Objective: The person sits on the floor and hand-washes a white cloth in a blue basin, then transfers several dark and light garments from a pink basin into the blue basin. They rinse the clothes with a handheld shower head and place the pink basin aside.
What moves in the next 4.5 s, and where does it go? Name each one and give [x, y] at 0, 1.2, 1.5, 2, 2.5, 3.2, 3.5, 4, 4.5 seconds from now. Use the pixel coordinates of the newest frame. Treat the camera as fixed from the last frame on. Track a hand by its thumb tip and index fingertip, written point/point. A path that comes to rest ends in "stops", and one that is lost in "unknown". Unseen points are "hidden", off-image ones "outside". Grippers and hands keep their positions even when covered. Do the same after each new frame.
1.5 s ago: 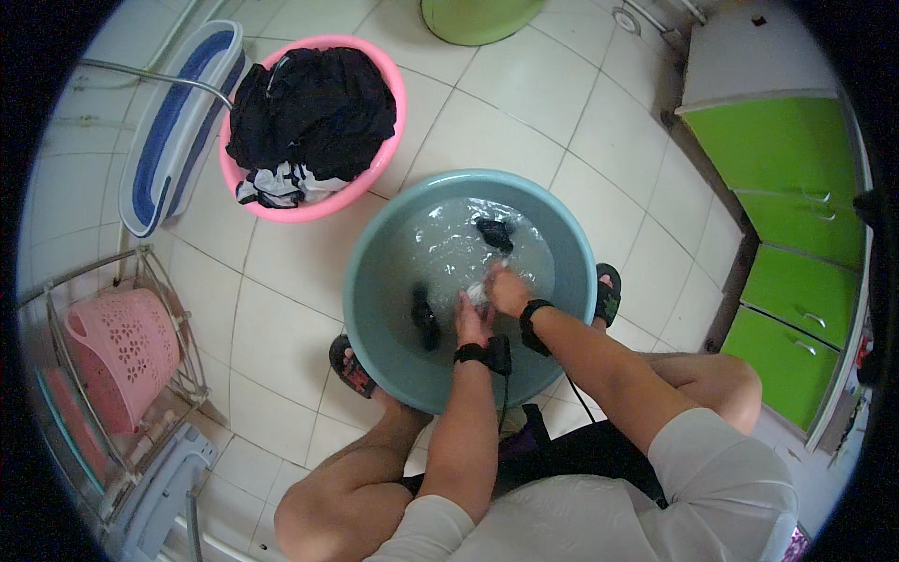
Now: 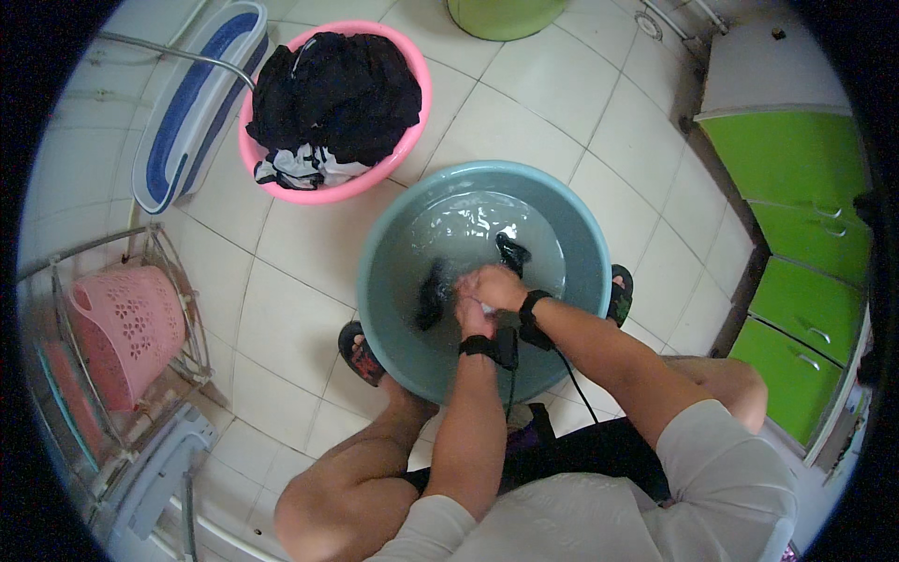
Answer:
small white cloth: [486, 306] [521, 257] [532, 272] [548, 318] [536, 341] [551, 355] [554, 368] [550, 371] [564, 383]
left hand: [460, 278]/[477, 274] [488, 266]/[488, 253] [474, 257]/[469, 250] [493, 325]/[495, 300] [470, 335]/[470, 319] [526, 363]/[534, 355] [518, 365]/[525, 359] [512, 380]/[518, 351] [529, 398]/[527, 364]
right hand: [462, 287]/[471, 290] [540, 238]/[536, 244] [568, 280]/[564, 273] [589, 321]/[572, 308] [588, 351]/[575, 332] [562, 374]/[567, 355] [575, 368]/[569, 346] [591, 348]/[573, 334] [595, 348]/[584, 342]

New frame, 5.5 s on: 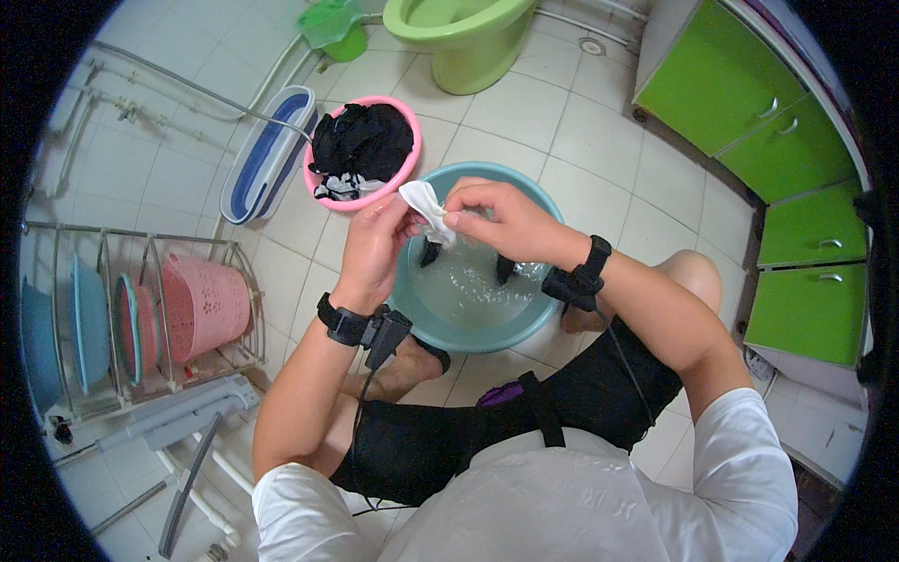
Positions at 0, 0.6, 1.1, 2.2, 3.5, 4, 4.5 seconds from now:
small white cloth: [428, 211] [432, 188] [432, 195] [441, 210] [460, 234] [487, 241] [470, 225]
left hand: [404, 194]/[423, 195] [422, 204]/[414, 168] [417, 206]/[406, 164] [437, 221]/[420, 170] [432, 218]/[438, 210] [465, 262]/[461, 244] [459, 234]/[460, 220]
right hand: [451, 223]/[454, 224] [457, 197]/[455, 204] [469, 182]/[456, 177] [458, 204]/[453, 184] [459, 210]/[455, 216] [503, 211]/[495, 209] [497, 194]/[487, 193]

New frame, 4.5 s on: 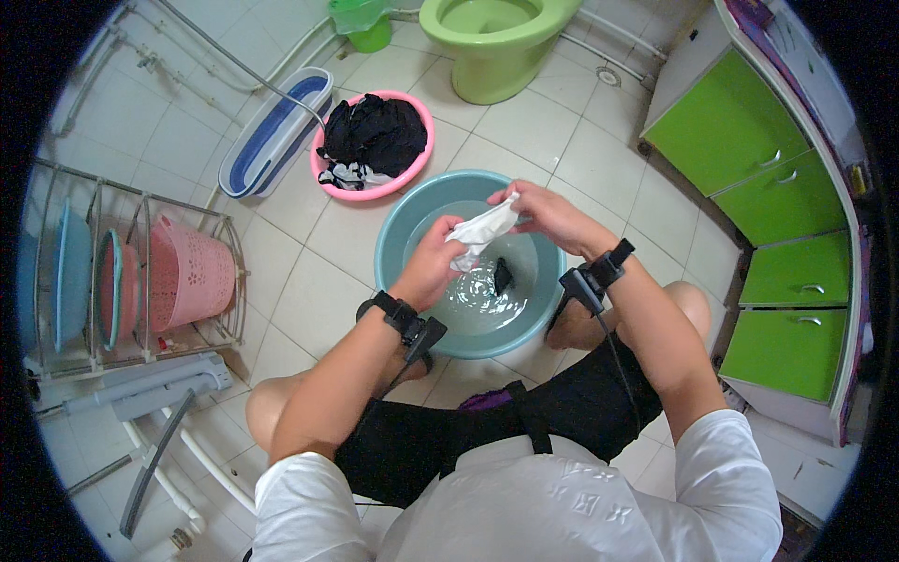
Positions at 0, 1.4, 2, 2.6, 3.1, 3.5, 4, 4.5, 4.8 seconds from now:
small white cloth: [482, 230] hidden [485, 245] [499, 261] [489, 275] [479, 291] [476, 289] [466, 285] [460, 282]
left hand: [469, 238]/[471, 224] [462, 261]/[477, 261] [463, 229]/[484, 239] [480, 249]/[503, 260] [468, 257]/[491, 269] [465, 290]/[473, 292] [453, 275]/[470, 279] [446, 283]/[459, 280] [441, 278]/[457, 274]
right hand: [514, 204]/[503, 202] [472, 267]/[483, 274] [481, 224]/[490, 237] [473, 251]/[488, 260] [472, 261]/[493, 274] [475, 270]/[485, 267] [460, 273]/[469, 279] [441, 280]/[452, 290] [450, 257]/[460, 261]

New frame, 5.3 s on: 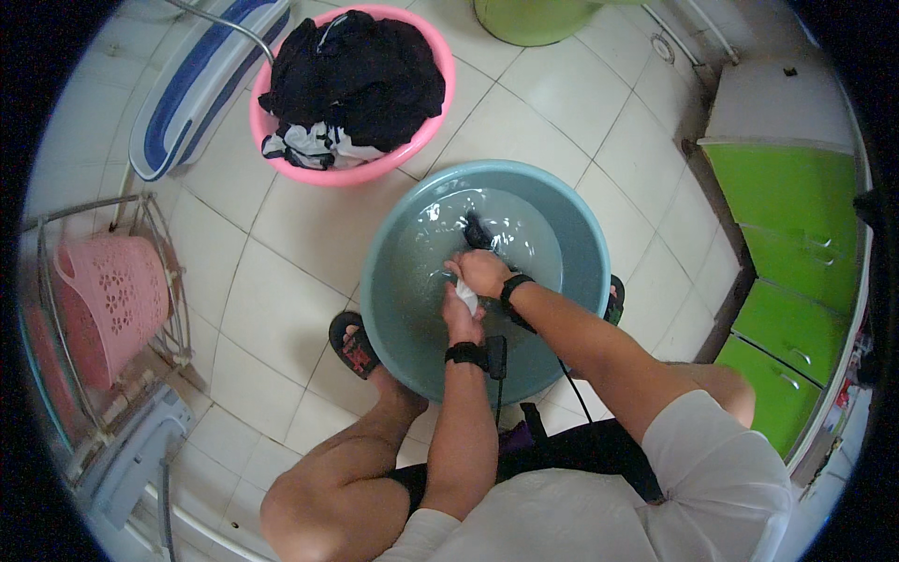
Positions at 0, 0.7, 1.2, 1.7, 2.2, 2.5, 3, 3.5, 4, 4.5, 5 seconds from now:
small white cloth: [466, 295] [449, 288] [458, 298] [461, 300] [456, 290] [452, 284] [459, 284] [467, 293] [486, 297] [515, 303] [563, 312]
left hand: [444, 285]/[459, 282] [428, 289]/[444, 278] [431, 286]/[448, 280] [434, 284]/[451, 277] [437, 282]/[454, 278] [430, 284]/[446, 275] [435, 276]/[450, 268] [442, 272]/[458, 270] [441, 271]/[456, 265] [482, 236]/[504, 231] [541, 303]/[506, 247]
right hand: [450, 270]/[460, 269] [444, 259]/[452, 260] [438, 267]/[450, 269] [442, 279]/[459, 284] [439, 291]/[451, 295] [446, 259]/[456, 254] [453, 254]/[462, 249] [447, 262]/[459, 271] [447, 279]/[456, 283] [506, 247]/[484, 247] [556, 319]/[534, 294]

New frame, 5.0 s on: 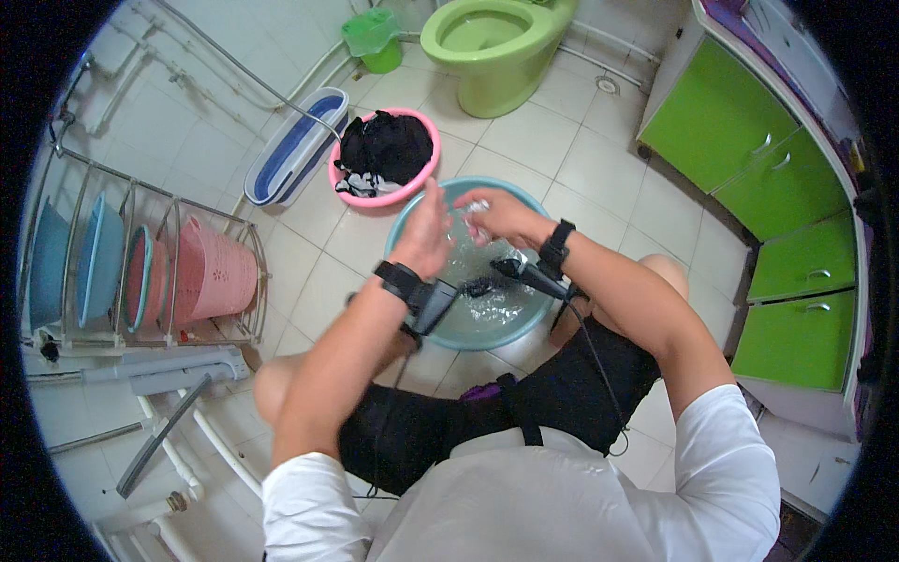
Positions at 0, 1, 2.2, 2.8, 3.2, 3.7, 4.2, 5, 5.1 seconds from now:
small white cloth: [478, 219] [443, 193] [474, 183] [466, 182] [473, 178] [458, 179] [461, 178] [449, 176] [449, 176]
left hand: [429, 181]/[442, 193] [419, 181]/[452, 179] [457, 177]/[463, 167] [462, 185]/[454, 167] [458, 191]/[455, 179] [417, 160]/[435, 161] [449, 174]/[457, 170] [442, 169]/[447, 166] [442, 169]/[447, 166]
right hand: [469, 218]/[457, 210] [436, 186]/[429, 181] [471, 153]/[470, 166] [470, 155]/[468, 168] [475, 147]/[472, 164] [479, 148]/[466, 157] [482, 159]/[469, 151] [467, 170]/[468, 161] [468, 169]/[469, 161]

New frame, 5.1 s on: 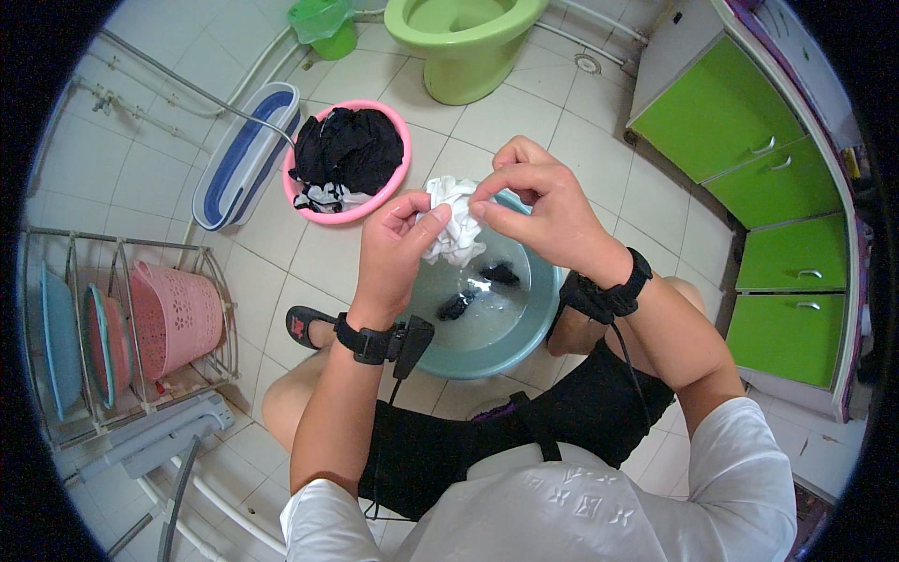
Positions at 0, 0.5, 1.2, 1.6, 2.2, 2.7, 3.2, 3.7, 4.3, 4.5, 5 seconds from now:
small white cloth: [454, 219] [448, 216] [455, 221] [450, 221] [459, 231] [454, 230] [463, 219] [461, 222] [461, 236] [463, 233] [469, 233]
left hand: [444, 210]/[448, 202] [435, 208]/[435, 210] [441, 227]/[435, 226] [432, 231]/[430, 226] [438, 246]/[439, 232] [448, 241]/[445, 231] [448, 236]/[443, 223] [444, 228]/[449, 219] [455, 231]/[452, 209] [454, 231]/[456, 212] [440, 221]/[453, 214]
right hand: [481, 213]/[481, 200] [528, 195]/[531, 179] [676, 211]/[668, 166] [708, 143]/[641, 122] [538, 210]/[536, 187] [504, 195]/[498, 186] [502, 212]/[501, 201] [496, 232]/[495, 228] [488, 257]/[488, 241] [484, 244]/[481, 212] [482, 233]/[481, 219]

